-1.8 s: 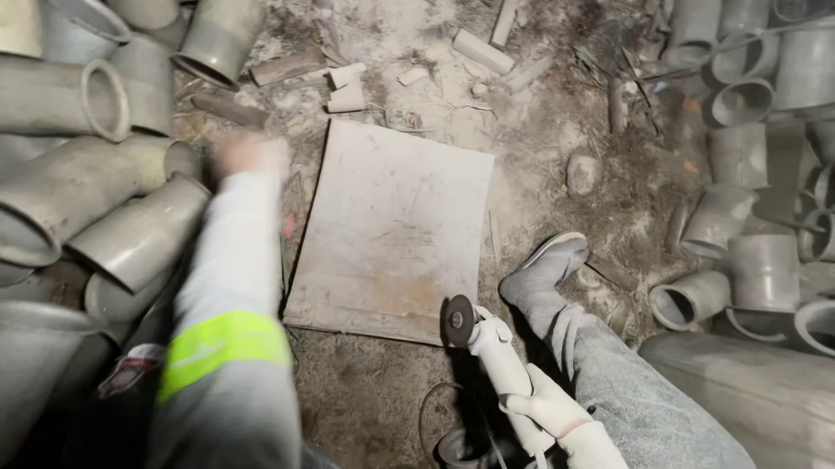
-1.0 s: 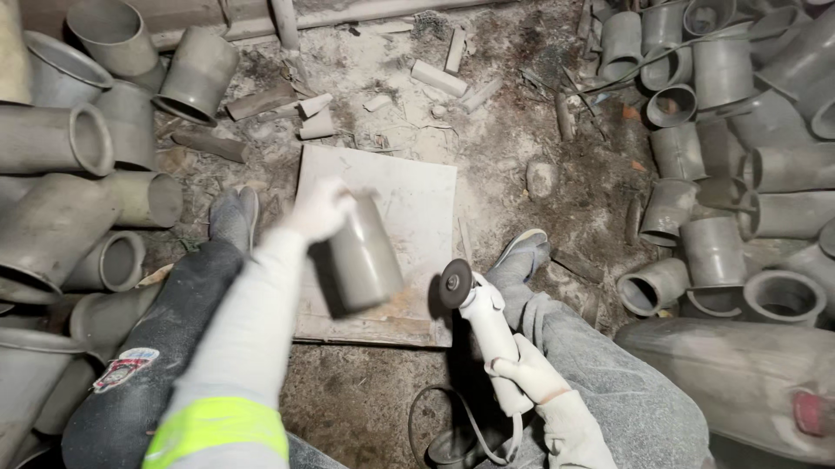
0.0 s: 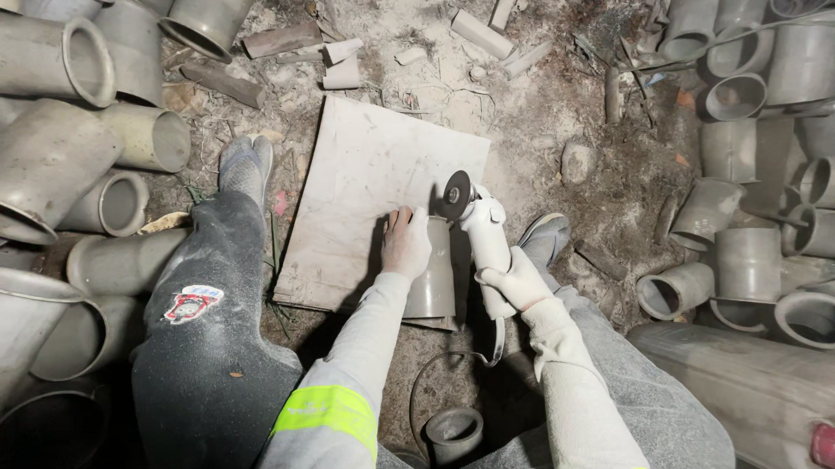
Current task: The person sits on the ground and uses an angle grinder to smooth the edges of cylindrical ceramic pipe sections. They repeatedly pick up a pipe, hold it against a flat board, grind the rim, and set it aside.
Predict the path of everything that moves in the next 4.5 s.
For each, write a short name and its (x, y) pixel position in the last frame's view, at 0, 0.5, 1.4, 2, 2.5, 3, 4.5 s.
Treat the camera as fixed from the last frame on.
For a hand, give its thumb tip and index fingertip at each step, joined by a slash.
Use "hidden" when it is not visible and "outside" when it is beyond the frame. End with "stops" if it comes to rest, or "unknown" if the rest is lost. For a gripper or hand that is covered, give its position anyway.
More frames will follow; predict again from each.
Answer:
white angle grinder: (485, 241) (489, 240) (490, 239) (492, 246) (496, 255) (499, 266) (506, 316)
gray flanged pipe section: (428, 270) (432, 269) (437, 259) stops
left hand: (426, 222)/(426, 214) (429, 220)/(430, 213) (433, 207)/(432, 200) (432, 204)/(435, 194) stops
right hand: (472, 271)/(490, 252) (475, 269)/(492, 250) (478, 269)/(492, 248) (485, 280)/(499, 257) (492, 292)/(504, 270) (495, 305)/(506, 281) (507, 366)/(514, 337)

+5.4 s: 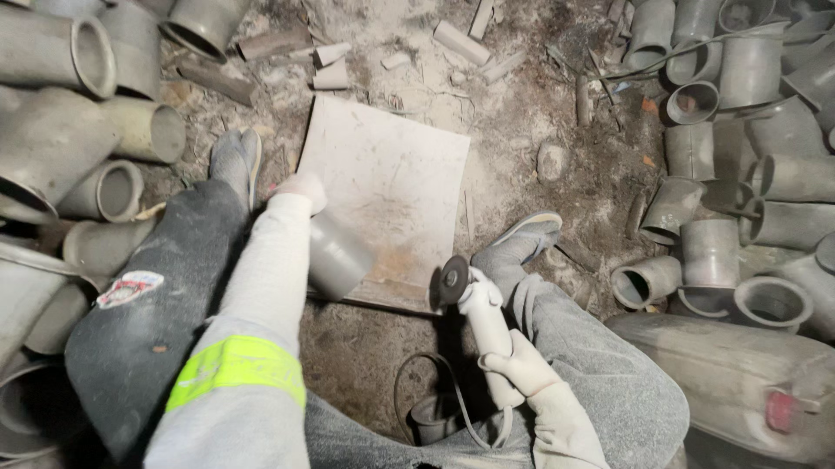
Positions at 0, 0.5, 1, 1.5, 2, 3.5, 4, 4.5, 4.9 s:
white angle grinder: (485, 326) (471, 327) (457, 327) (464, 332) (465, 321) (452, 217) (452, 223) (452, 232) (453, 239)
gray-beige flanged pipe section: (104, 248) (104, 248) (97, 239) (90, 231) (205, 74) (402, 228) (401, 232) stops
left hand: (320, 189)/(317, 189) (731, 14)/outside (107, 188)/(103, 151) (181, 221)/(181, 212) (135, 35)/(121, 35) (400, 174)/(396, 178) stops
right hand: (482, 359)/(492, 343) (455, 341)/(452, 322) (462, 365)/(471, 342) (467, 368)/(478, 351) (466, 357)/(480, 341) (441, 246)/(460, 230) (440, 250)/(457, 235) (444, 263)/(460, 244) (444, 272)/(458, 251)

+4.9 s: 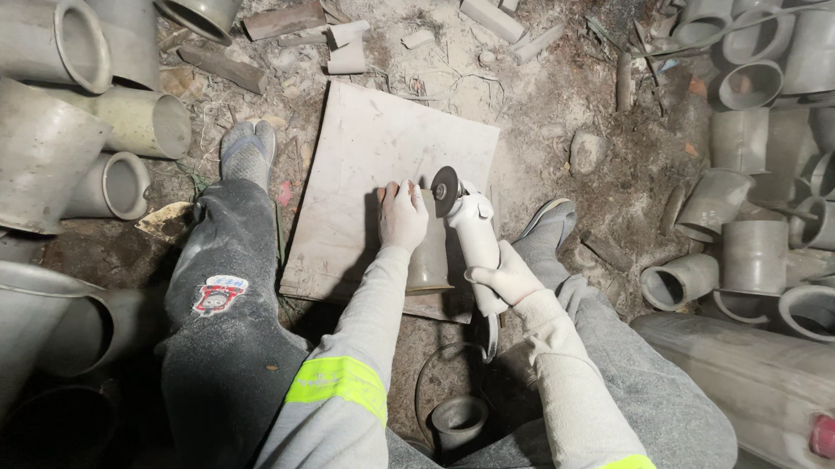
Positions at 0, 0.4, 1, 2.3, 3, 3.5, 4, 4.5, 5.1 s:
white angle grinder: (475, 237) (477, 247) (480, 267) (489, 307) (496, 333) (520, 314) (527, 314) (512, 311) (518, 298)
gray-beige flanged pipe section: (425, 245) (425, 245) (426, 246) (426, 247) (426, 244) (329, 342) hidden hidden hidden
gray flanged pipe section: (39, 156) (39, 156) (39, 156) (39, 156) (39, 156) (39, 156) hidden hidden (258, 173)
left hand: (423, 172)/(417, 175) (423, 174)/(417, 175) (424, 176)/(418, 178) (426, 173)/(420, 175) (428, 176)/(422, 177) (377, 285)/(356, 274) outside (313, 162)/(302, 148) (288, 122)/(263, 115)
right hand: (465, 272)/(479, 248) (469, 285)/(484, 261) (475, 310)/(490, 284) (488, 357)/(497, 326) (498, 383)/(503, 352) (514, 348)/(520, 335) (520, 349)/(525, 335) (507, 346)/(514, 328) (512, 336)/(518, 318)

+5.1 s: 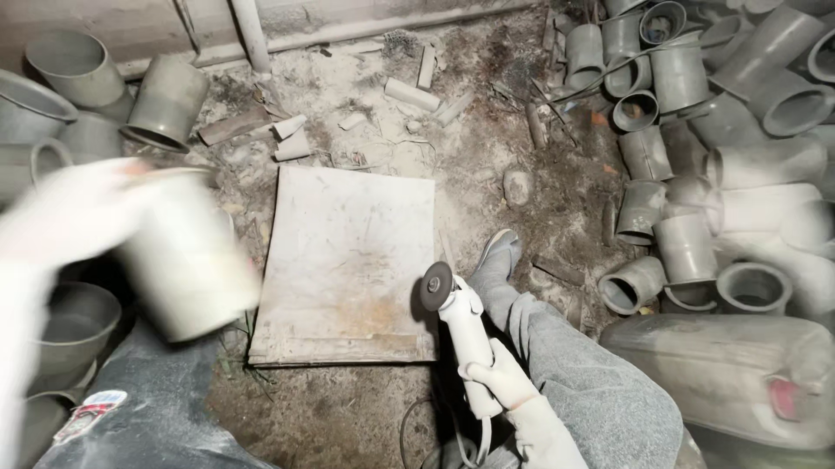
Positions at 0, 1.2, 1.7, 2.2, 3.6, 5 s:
white angle grinder: (466, 330) (437, 263) (434, 262) (433, 271) (442, 303) (453, 348)
gray flanged pipe section: (189, 254) (385, 291) stops
left hand: (211, 207)/(193, 206) (383, 236)/(382, 233) stops
right hand: (464, 368)/(471, 350) (427, 293)/(446, 274) (421, 293)/(442, 271) (422, 303)/(442, 280) (437, 342)/(452, 317) (454, 399)/(462, 366)

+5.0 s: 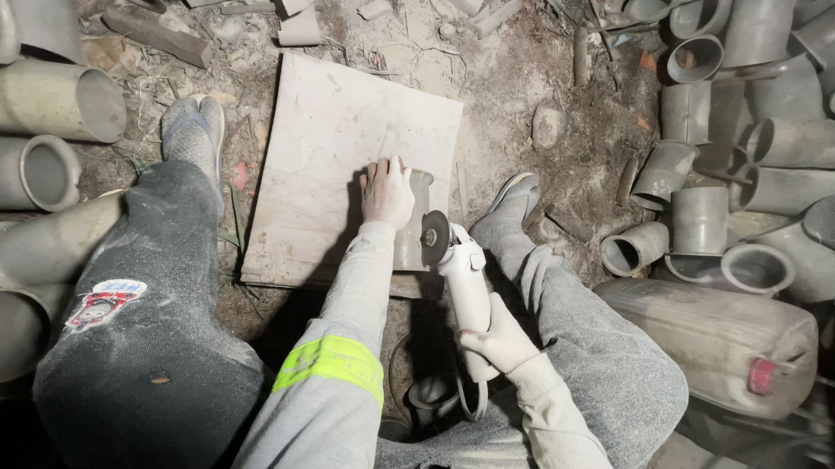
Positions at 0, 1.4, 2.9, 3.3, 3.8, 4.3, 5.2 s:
white angle grinder: (466, 287) (476, 297) (465, 287) (464, 292) (463, 294) (461, 287) (461, 229)
short gray flanged pipe section: (21, 328) (21, 328) (21, 328) (170, 347) (227, 327) (107, 127) (398, 248)
right hand: (462, 337)/(472, 306) (467, 332)/(479, 313) (461, 327)/(471, 309) (458, 329)/(469, 308) (458, 331)/(469, 310) (456, 326)/(467, 307) (448, 270)/(469, 252)

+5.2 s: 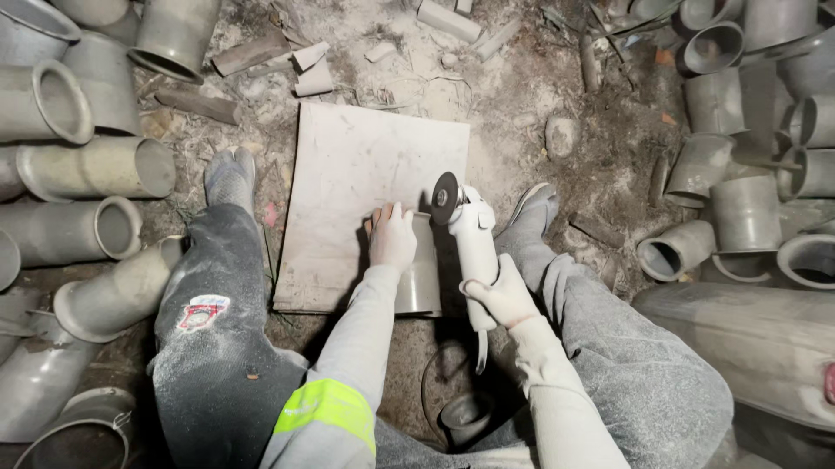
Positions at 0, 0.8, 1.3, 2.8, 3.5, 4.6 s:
white angle grinder: (474, 244) (466, 236) (465, 241) (471, 272) (476, 287) (481, 320)
right hand: (463, 284)/(485, 266) (457, 273)/(477, 254) (456, 278)/(474, 258) (465, 314)/(482, 285) (473, 331)/(489, 305) (482, 371)/(492, 338)

